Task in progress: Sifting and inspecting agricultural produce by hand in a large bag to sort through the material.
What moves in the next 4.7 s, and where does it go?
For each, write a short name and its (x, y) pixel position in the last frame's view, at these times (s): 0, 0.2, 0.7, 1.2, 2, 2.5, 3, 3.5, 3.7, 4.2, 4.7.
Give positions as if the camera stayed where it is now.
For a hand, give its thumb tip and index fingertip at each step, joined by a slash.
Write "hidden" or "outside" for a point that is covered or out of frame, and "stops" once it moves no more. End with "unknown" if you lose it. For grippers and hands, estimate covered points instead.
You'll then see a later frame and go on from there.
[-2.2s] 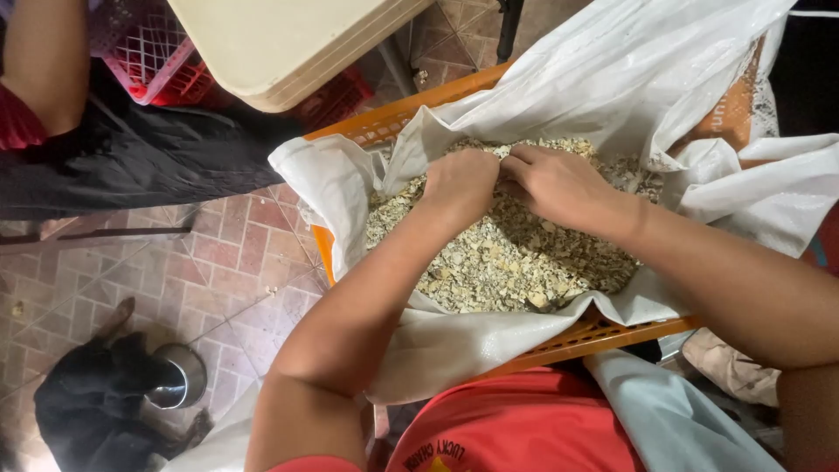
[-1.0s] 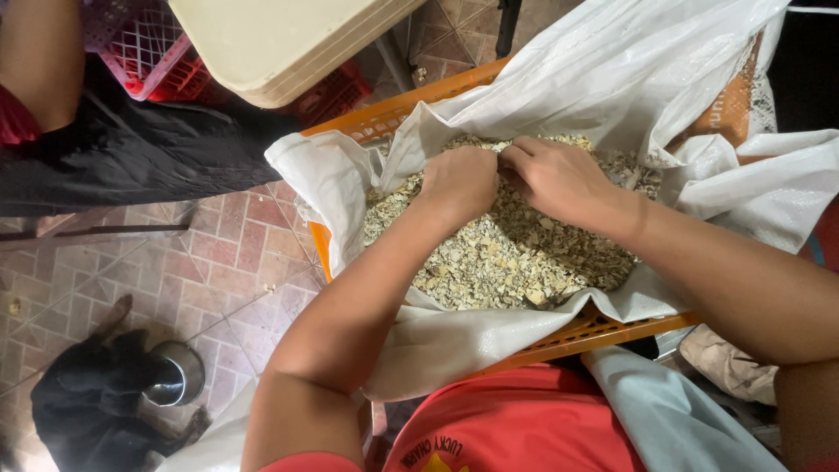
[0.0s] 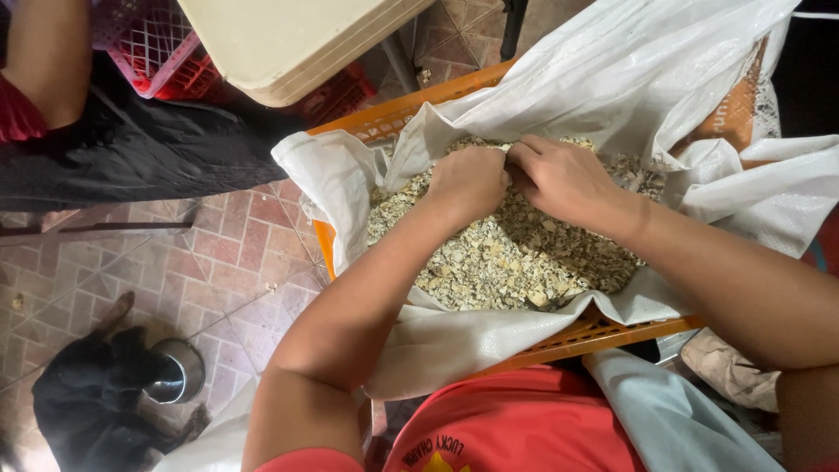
left hand: (501, 176)/(495, 184) (499, 177)/(494, 182) (501, 177)/(493, 187) (500, 178)/(492, 187) (501, 180)/(492, 186) (474, 204)/(476, 205) (485, 228)/(488, 226) (490, 188)/(494, 162) (482, 195)/(490, 180) (477, 222)/(479, 222) (478, 231)/(481, 228)
right hand: (512, 173)/(514, 163) (513, 174)/(514, 164) (513, 172)/(512, 162) (512, 172)/(515, 165) (510, 173)/(514, 166) (546, 203)/(525, 192) (541, 227)/(539, 227) (540, 179)/(519, 160) (535, 193)/(520, 186) (553, 220)/(548, 225) (549, 225)/(544, 229)

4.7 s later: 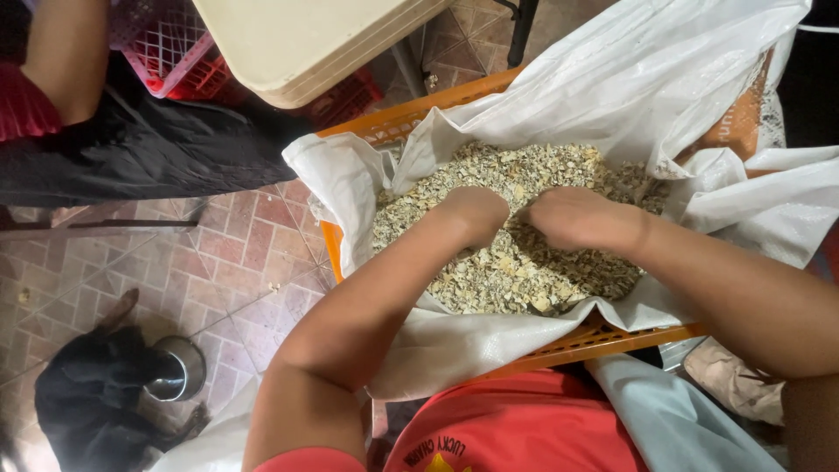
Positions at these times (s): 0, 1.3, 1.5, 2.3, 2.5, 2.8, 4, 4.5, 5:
left hand: (481, 235)/(484, 233) (502, 193)/(503, 191) (509, 187)/(511, 180) (493, 187)/(488, 194) (476, 200)/(482, 193) (479, 211)/(486, 185) (488, 195)/(490, 194) (490, 202)/(487, 202) (483, 221)/(484, 222)
right hand: (552, 231)/(547, 235) (551, 184)/(542, 174) (541, 191)/(535, 176) (537, 203)/(531, 185) (535, 197)/(528, 183) (526, 203)/(525, 198) (554, 199)/(535, 177) (521, 223)/(513, 218) (514, 245)/(528, 239)

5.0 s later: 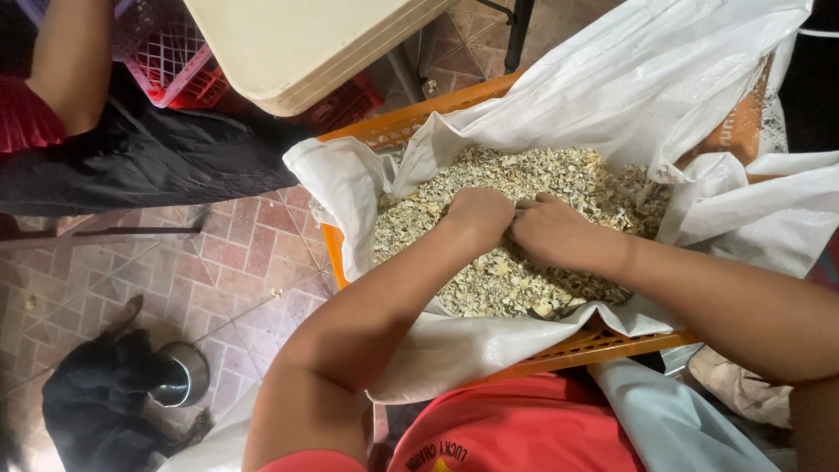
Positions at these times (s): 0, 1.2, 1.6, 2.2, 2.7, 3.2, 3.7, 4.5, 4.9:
left hand: (486, 226)/(487, 226) (478, 197)/(483, 202) (487, 244)/(507, 204) (482, 234)/(486, 222) (463, 180)/(472, 174) (463, 174)/(471, 169) (464, 201)/(467, 213) (467, 189)/(487, 200) (483, 189)/(473, 200)
right hand: (517, 250)/(531, 243) (536, 195)/(525, 194) (545, 250)/(535, 222) (552, 231)/(549, 222) (475, 313)/(449, 261) (562, 220)/(545, 206) (538, 187)/(509, 195) (544, 193)/(516, 197) (532, 177)/(514, 179)

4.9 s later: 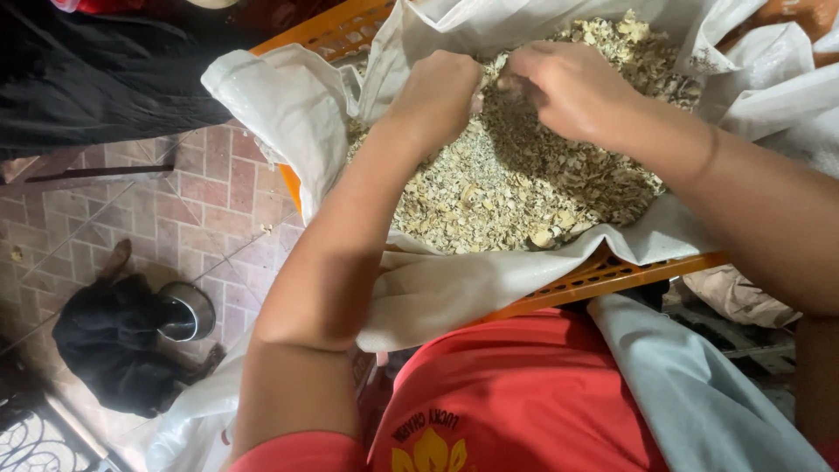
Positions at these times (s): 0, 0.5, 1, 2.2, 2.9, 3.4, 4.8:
left hand: (472, 100)/(461, 115) (493, 102)/(447, 114) (436, 85)/(445, 115) (455, 67)/(465, 73) (449, 68)/(462, 72) (441, 76)/(462, 64) (443, 86)/(463, 71)
right hand: (532, 80)/(510, 84) (508, 101)/(509, 105) (496, 174)/(478, 158) (526, 111)/(490, 120) (518, 163)/(472, 156) (535, 107)/(496, 107) (509, 119)/(497, 132)

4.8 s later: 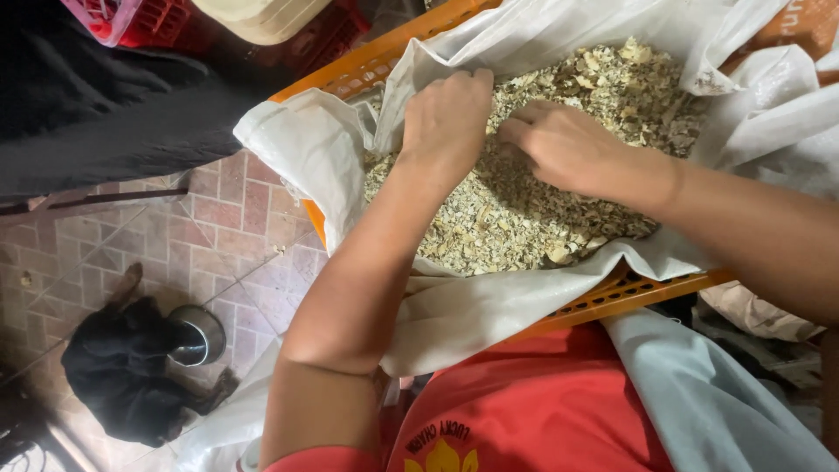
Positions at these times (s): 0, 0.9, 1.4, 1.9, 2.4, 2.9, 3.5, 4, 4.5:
left hand: (457, 111)/(476, 96) (473, 116)/(477, 109) (500, 111)/(478, 113) (471, 111)/(474, 107) (499, 174)/(499, 137) (500, 158)/(499, 147) (489, 132)/(487, 131) (492, 140)/(489, 128) (495, 147)/(483, 139)
right hand: (521, 140)/(511, 153) (514, 119)/(522, 135) (513, 190)/(494, 183) (513, 159)/(508, 158) (524, 148)/(527, 135) (528, 146)/(528, 138) (544, 123)/(534, 104) (518, 144)/(510, 130) (515, 162)/(514, 151)

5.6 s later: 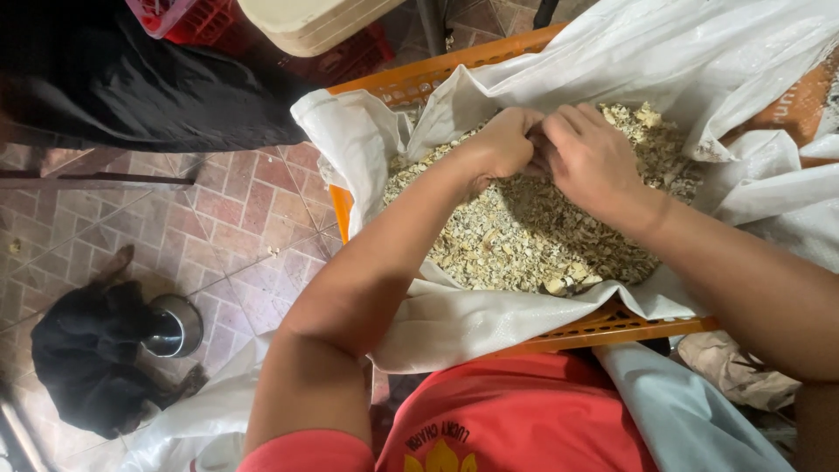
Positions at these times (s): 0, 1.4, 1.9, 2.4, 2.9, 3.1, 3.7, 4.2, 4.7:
left hand: (535, 141)/(561, 150) (503, 186)/(502, 178) (508, 194)/(510, 183) (497, 175)/(498, 176) (498, 201)/(499, 200) (494, 201)/(497, 205) (509, 188)/(511, 185) (501, 221)/(498, 203) (505, 190)/(510, 184)
right hand: (546, 139)/(551, 142) (541, 169)/(540, 157) (536, 187)/(543, 175) (543, 164)/(543, 150) (533, 209)/(531, 192) (528, 202)/(533, 189) (539, 213)/(544, 208) (540, 213)/(541, 202) (563, 193)/(545, 166)

